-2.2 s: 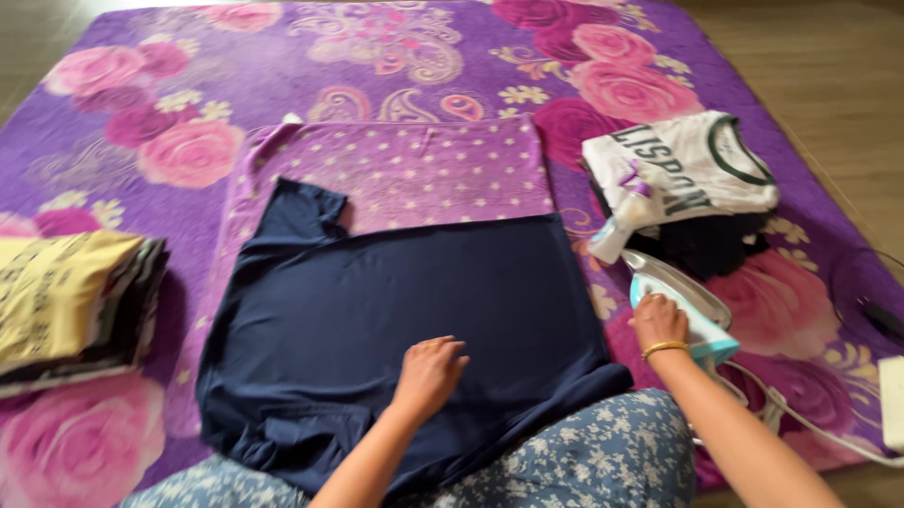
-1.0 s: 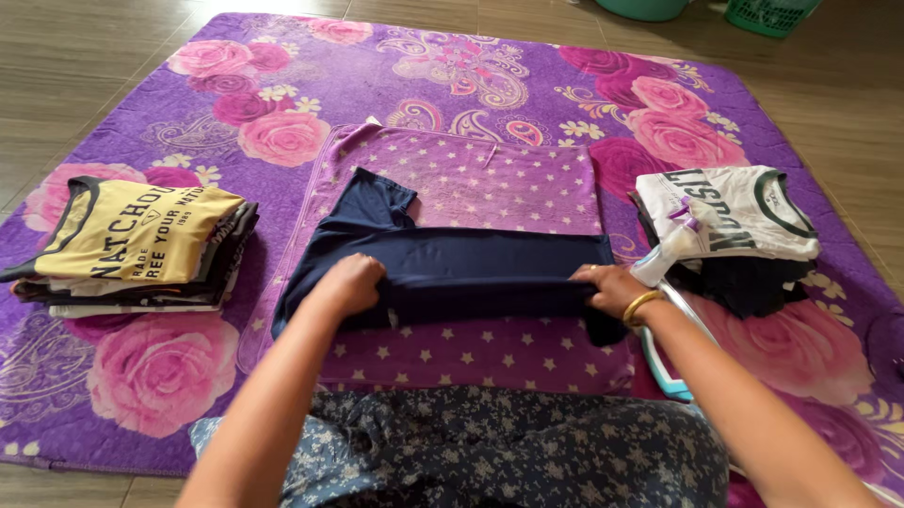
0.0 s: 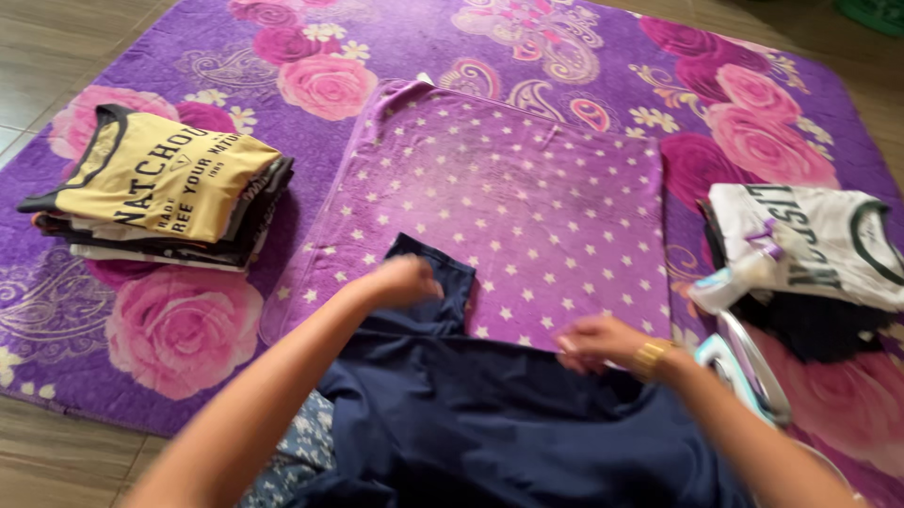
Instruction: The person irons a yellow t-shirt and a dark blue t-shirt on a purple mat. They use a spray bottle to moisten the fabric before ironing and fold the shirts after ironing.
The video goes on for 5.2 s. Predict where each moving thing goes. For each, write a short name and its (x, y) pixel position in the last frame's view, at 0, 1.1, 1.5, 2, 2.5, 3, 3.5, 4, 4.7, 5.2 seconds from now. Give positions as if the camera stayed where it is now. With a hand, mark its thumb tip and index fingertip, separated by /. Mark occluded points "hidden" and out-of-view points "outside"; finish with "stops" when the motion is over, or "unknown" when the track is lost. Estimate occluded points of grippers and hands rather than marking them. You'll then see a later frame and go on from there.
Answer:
dark blue t-shirt: (501, 416) (475, 350) (463, 359) (499, 381) (504, 400) (504, 400) (487, 393) (477, 386) (470, 396) (480, 402)
white and turquoise iron: (742, 370) (742, 370) (742, 370) (742, 370) (718, 368) (760, 372) (522, 262) (450, 243) (402, 289) (484, 293)
left hand: (438, 290)/(424, 288) (437, 234)/(439, 212) (416, 243)/(401, 211) (503, 299)/(501, 269) (510, 322)/(506, 299) (422, 282)/(410, 268) (391, 287)/(375, 280) (376, 312)/(362, 313) (364, 311)/(358, 315) (360, 315)/(356, 320)
right hand: (565, 342)/(567, 360) (459, 244)/(460, 225) (435, 257)/(446, 224) (567, 295)/(566, 294) (673, 364)/(672, 370) (722, 378)/(742, 373) (534, 281)/(533, 259) (438, 224)/(466, 225) (400, 287)/(422, 267) (483, 292)/(495, 268)

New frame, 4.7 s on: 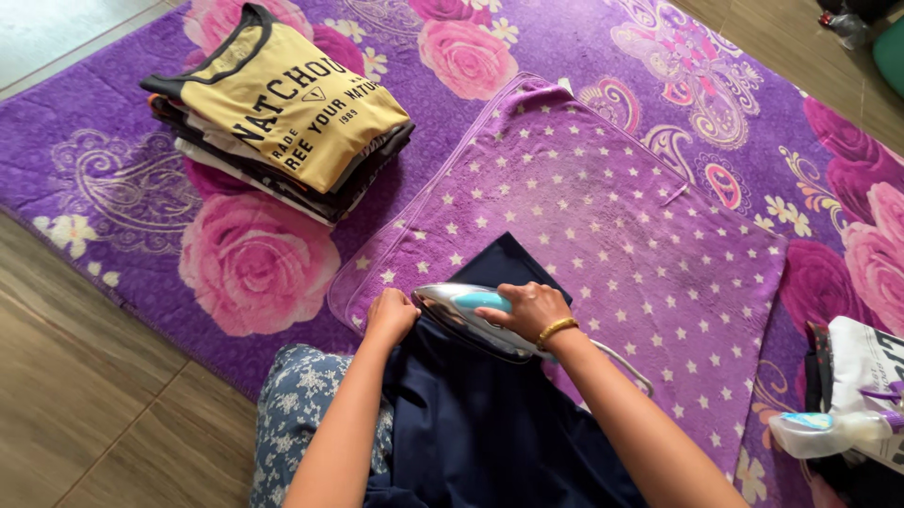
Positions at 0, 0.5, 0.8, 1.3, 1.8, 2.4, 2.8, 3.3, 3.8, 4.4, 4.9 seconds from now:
dark blue t-shirt: (487, 437) (497, 450) (499, 447) (493, 440) (497, 434) (512, 443) (512, 443) (512, 443) (524, 429) (786, 145) (647, 229)
white and turquoise iron: (477, 316) (554, 350) (509, 335) (517, 295) (521, 308) (627, 360) (774, 451) (776, 504) stops
left hand: (418, 311)/(410, 312) (414, 315)/(407, 317) (413, 315)/(407, 317) (413, 313)/(408, 315) (414, 310)/(407, 311) (433, 289)/(420, 265) (519, 310)/(518, 292) (501, 264)/(526, 238) (491, 228)/(494, 224) outside (509, 237)/(515, 234)
right hand: (478, 315)/(503, 297) (558, 351)/(575, 326) (514, 337)/(534, 315) (514, 283)/(542, 286) (520, 304)/(546, 310) (627, 335)/(641, 352) (719, 453)/(747, 450) (671, 456)/(664, 457) (642, 441)/(642, 440) outside (703, 347)/(700, 327)

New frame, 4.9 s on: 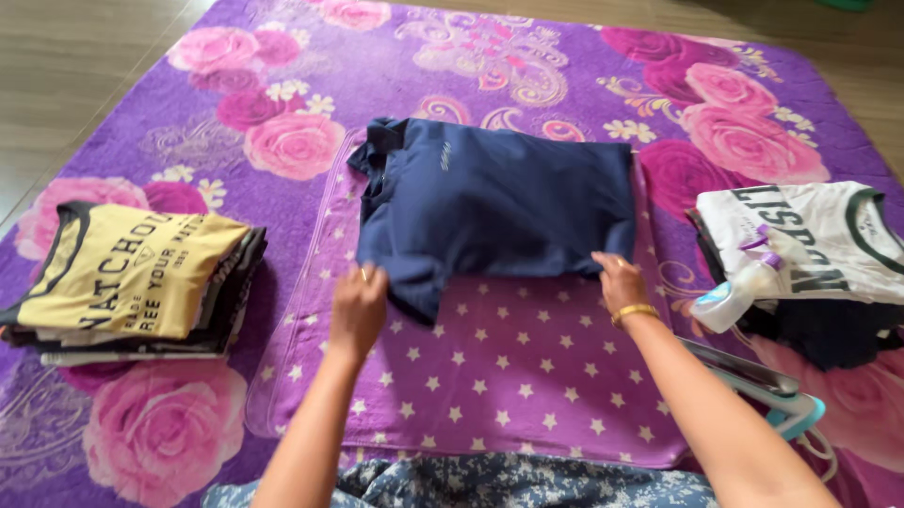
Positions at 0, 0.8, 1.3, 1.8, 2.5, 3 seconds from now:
dark blue t-shirt: (494, 205) (499, 223) (495, 230) (493, 219) (483, 214) (486, 234)
left hand: (372, 283)/(375, 278) (384, 336)/(357, 332) (371, 363)/(352, 358) (414, 322)/(399, 293) (427, 350)/(424, 312) (442, 389)/(433, 358)
right hand: (604, 271)/(593, 256) (429, 336)/(440, 336) (450, 354)/(472, 347) (420, 345)/(426, 314) (415, 378)/(427, 327) (617, 394)/(611, 397)

